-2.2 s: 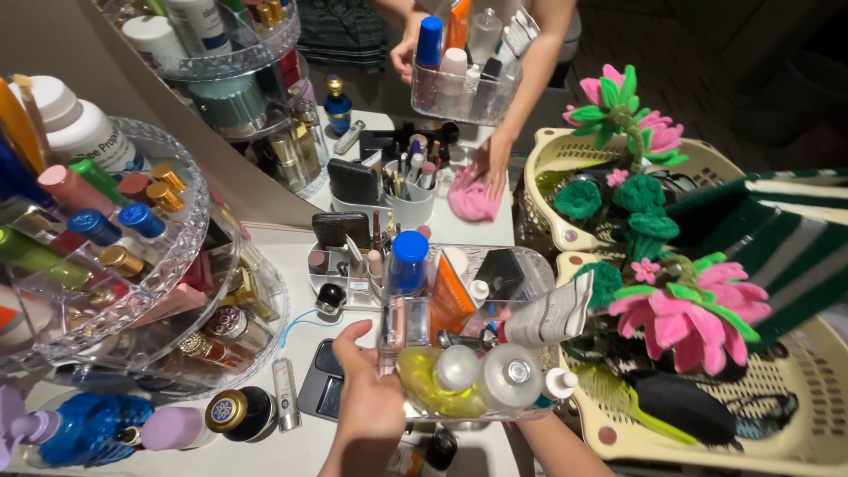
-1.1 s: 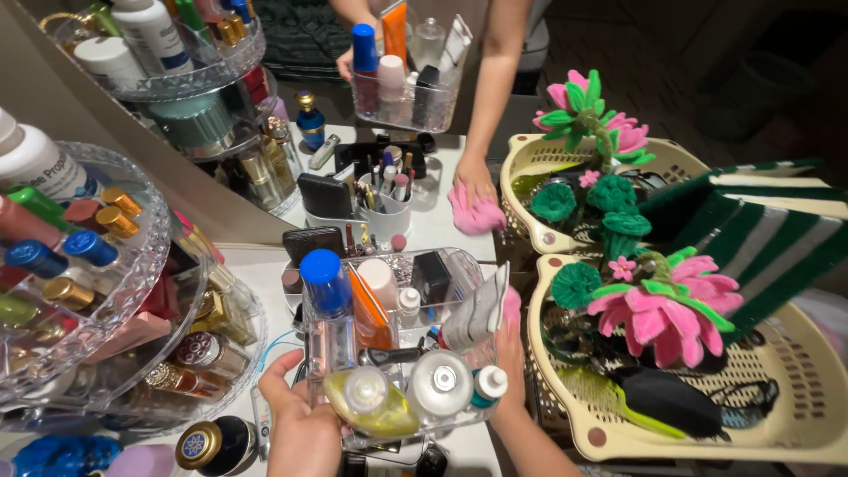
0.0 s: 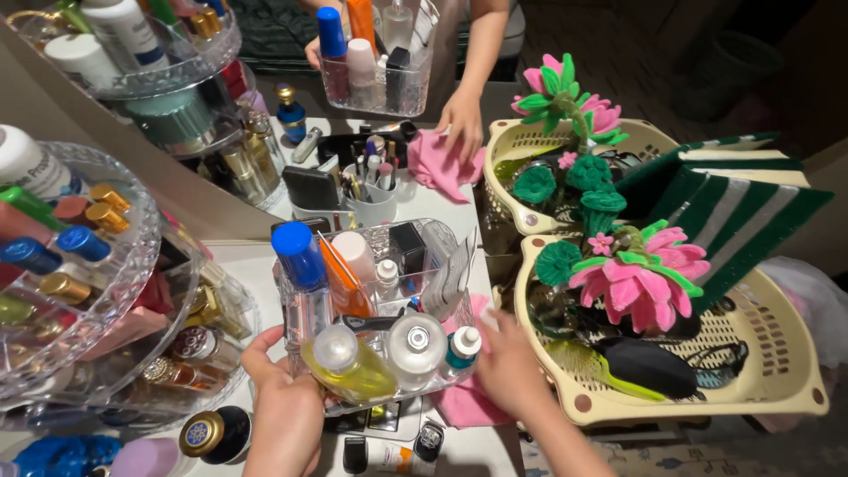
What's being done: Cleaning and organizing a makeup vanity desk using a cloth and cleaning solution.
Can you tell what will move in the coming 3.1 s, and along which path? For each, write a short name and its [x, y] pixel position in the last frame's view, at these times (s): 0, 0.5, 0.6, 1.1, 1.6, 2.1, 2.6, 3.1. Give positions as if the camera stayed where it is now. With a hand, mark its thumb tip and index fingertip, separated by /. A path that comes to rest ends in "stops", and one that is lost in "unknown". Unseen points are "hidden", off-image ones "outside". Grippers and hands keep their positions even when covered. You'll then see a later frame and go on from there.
clear plastic bin of toiletries: [378, 318] [339, 325] [333, 325] [323, 334] [308, 353] [285, 382] [274, 394] [277, 404]
pink cleaning cloth: [470, 384] [470, 288] [472, 290] [471, 327] [452, 324] [426, 314] stops
white makeup organizer with brushes: [318, 238] [318, 238] [318, 238] [318, 238] [318, 238] [330, 260] stops
left hand: [316, 366]/[284, 334] [274, 376]/[231, 355] [272, 382]/[224, 361] [265, 395]/[217, 374] [244, 416]/[192, 399] [219, 451]/[161, 437] [220, 463]/[143, 460] [209, 476]/[143, 468]
right hand: [473, 349]/[482, 316] [444, 285]/[441, 261] [435, 282]/[432, 260] [430, 329]/[424, 305] [397, 313]/[397, 304] [393, 333]/[390, 327] [365, 323]/[369, 321] [360, 329]/[365, 326]

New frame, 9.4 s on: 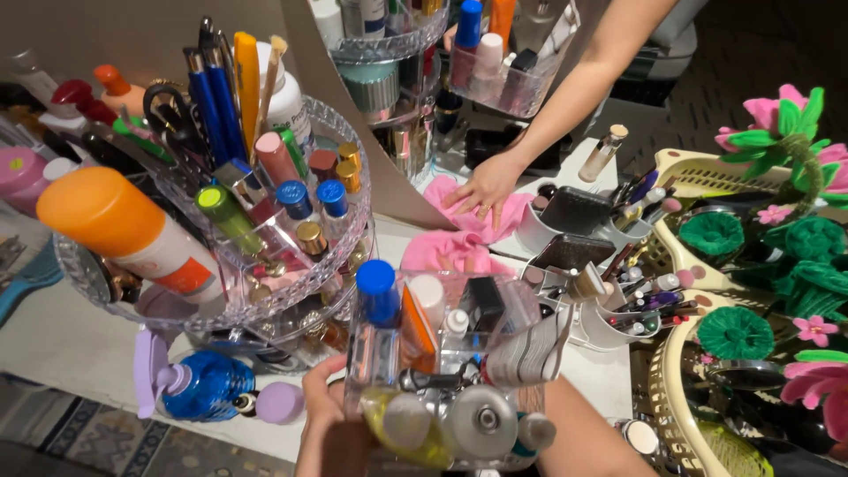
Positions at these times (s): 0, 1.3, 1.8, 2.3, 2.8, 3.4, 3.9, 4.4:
clear plastic bin of toiletries: hidden [455, 351] [444, 350] [450, 347] [458, 334] [456, 325] [460, 321] [449, 344]
pink cleaning cloth: [448, 257] [444, 245] [458, 256] [496, 235] [718, 348] [662, 401] [633, 381] [614, 364]
white makeup organizer with brushes: [590, 293] [590, 293] [590, 293] [590, 293] [590, 293] [590, 293] [580, 296] [550, 288]
right hand: [424, 309]/[425, 279] [474, 407]/[467, 378] [452, 298]/[447, 274] [519, 272]/[511, 247] [752, 336]/[734, 330] [664, 384]/[677, 377] [632, 339]/[648, 332] [606, 324]/[614, 313]

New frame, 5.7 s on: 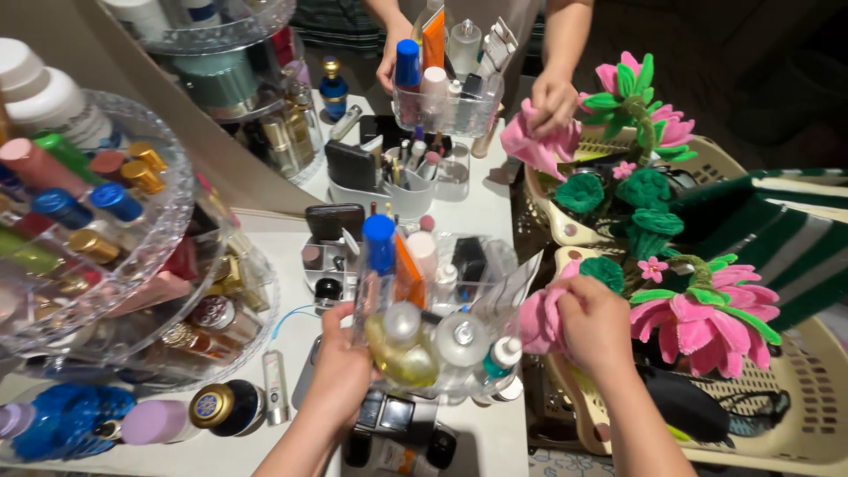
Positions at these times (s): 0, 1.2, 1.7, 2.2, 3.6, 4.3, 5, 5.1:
clear plastic bin of toiletries: [440, 318] [508, 294] [492, 292] [493, 296] [494, 287] stops
pink cleaning cloth: [546, 315] [564, 395] [548, 389] [557, 402] [549, 406] [555, 408] [571, 443] [568, 440]
white makeup organizer with brushes: [347, 258] [347, 258] [347, 258] [347, 258] [347, 258] [371, 263] [375, 251] [373, 249]
left hand: [375, 341]/[357, 307] [456, 309]/[446, 288] [447, 313]/[437, 293] [438, 315]/[431, 286] [439, 297]/[436, 289] [367, 305]/[333, 308] [364, 289]/[328, 276] [370, 289]/[333, 281]
right hand: [565, 295]/[555, 288] [558, 330]/[554, 333] [536, 326]/[540, 322] [530, 339]/[533, 326] [529, 342]/[543, 316] [540, 343]/[538, 327] [507, 424]/[500, 373] [499, 422]/[494, 377]

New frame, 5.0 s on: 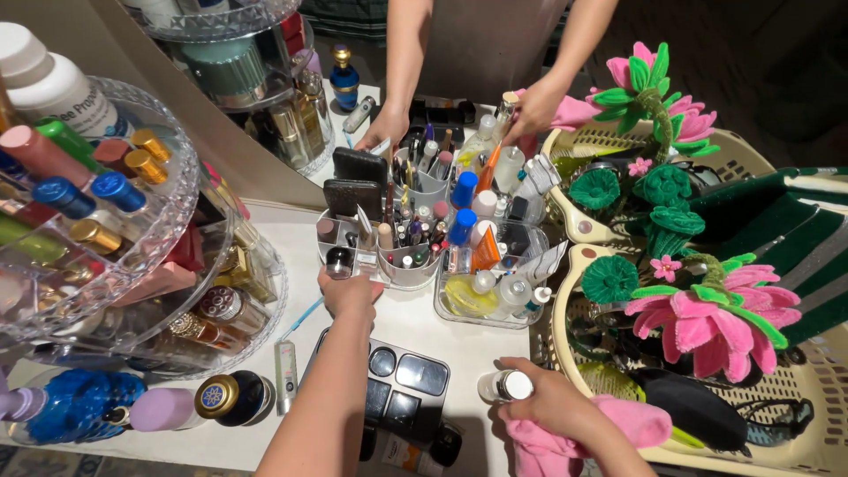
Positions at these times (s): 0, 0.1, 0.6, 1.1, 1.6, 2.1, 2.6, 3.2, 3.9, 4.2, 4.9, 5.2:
pink cleaning cloth: [570, 435] [566, 432] [553, 438] [557, 456] [528, 458] [538, 461] [507, 423] [498, 412] [487, 401] [482, 398] [487, 458] [493, 476]
dark gray compartment tray: [380, 387] [380, 387] [380, 387] [379, 387] [363, 380] [366, 336] [366, 333] [359, 338] [351, 339] [353, 341] [358, 369] [367, 363]
silver tube with blue strap: [286, 378] [286, 378] [286, 378] [286, 378] [286, 378] [286, 378] [286, 378] [278, 379] [267, 380] stops
small glass bottle with white cap: [505, 387] [504, 386] [497, 372] stops
left hand: [366, 280]/[331, 267] [372, 280]/[336, 272] [375, 280]/[339, 273] [345, 326]/[343, 307] [369, 387]/[365, 334] [355, 323]/[355, 298] [319, 303]/[303, 288] [318, 313]/[303, 302] [332, 379]/[327, 379] [356, 361]/[360, 370] [349, 358]/[352, 376] [349, 334]/[347, 318]
right hand: [505, 415]/[500, 365] [497, 413]/[493, 368] [488, 397]/[486, 363] [491, 414]/[501, 408] [447, 428]/[438, 386] [454, 419]/[449, 398] [417, 398]/[434, 389] [411, 380]/[435, 371] [405, 382]/[404, 367] [404, 382]/[399, 371] [420, 391]/[429, 379] [430, 407]/[437, 383]

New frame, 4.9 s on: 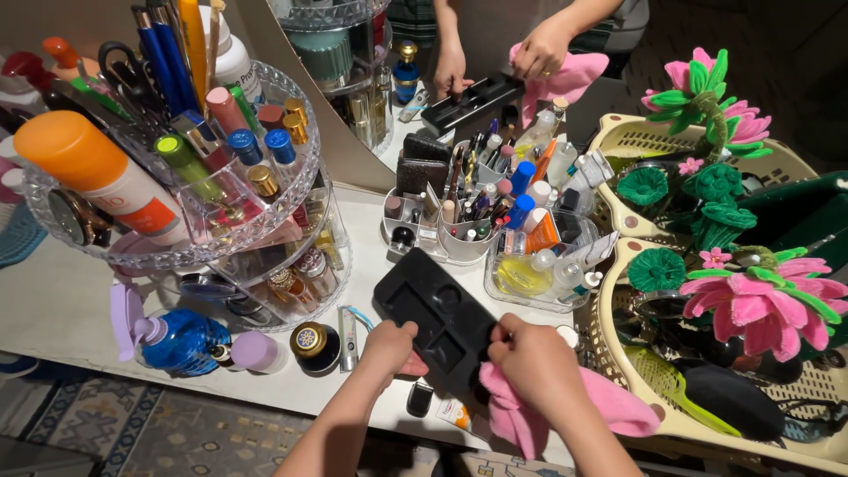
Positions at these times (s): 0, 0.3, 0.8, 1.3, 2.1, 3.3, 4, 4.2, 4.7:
pink cleaning cloth: [556, 411] [561, 428] [572, 455] [580, 448] [570, 430] [515, 400] stops
dark gray compartment tray: [440, 325] [445, 321] [435, 308] [427, 299] [426, 282] [423, 286] [429, 287] stops
silver tube with blue strap: [347, 338] [347, 338] [347, 338] [347, 338] [347, 338] hidden [374, 260] [381, 242] [400, 248]
left hand: [413, 324]/[413, 341] [416, 301]/[413, 288] [450, 284]/[457, 277] [439, 279]/[441, 270] [418, 330]/[425, 297] [394, 307]/[386, 296] [379, 260]/[356, 227] [389, 253]/[373, 232] [391, 262]/[399, 240]
right hand: [493, 349]/[499, 341] [502, 364]/[505, 346] [517, 397]/[516, 386] [531, 400]/[531, 393] [514, 385]/[514, 383] [458, 362]/[455, 317] stops

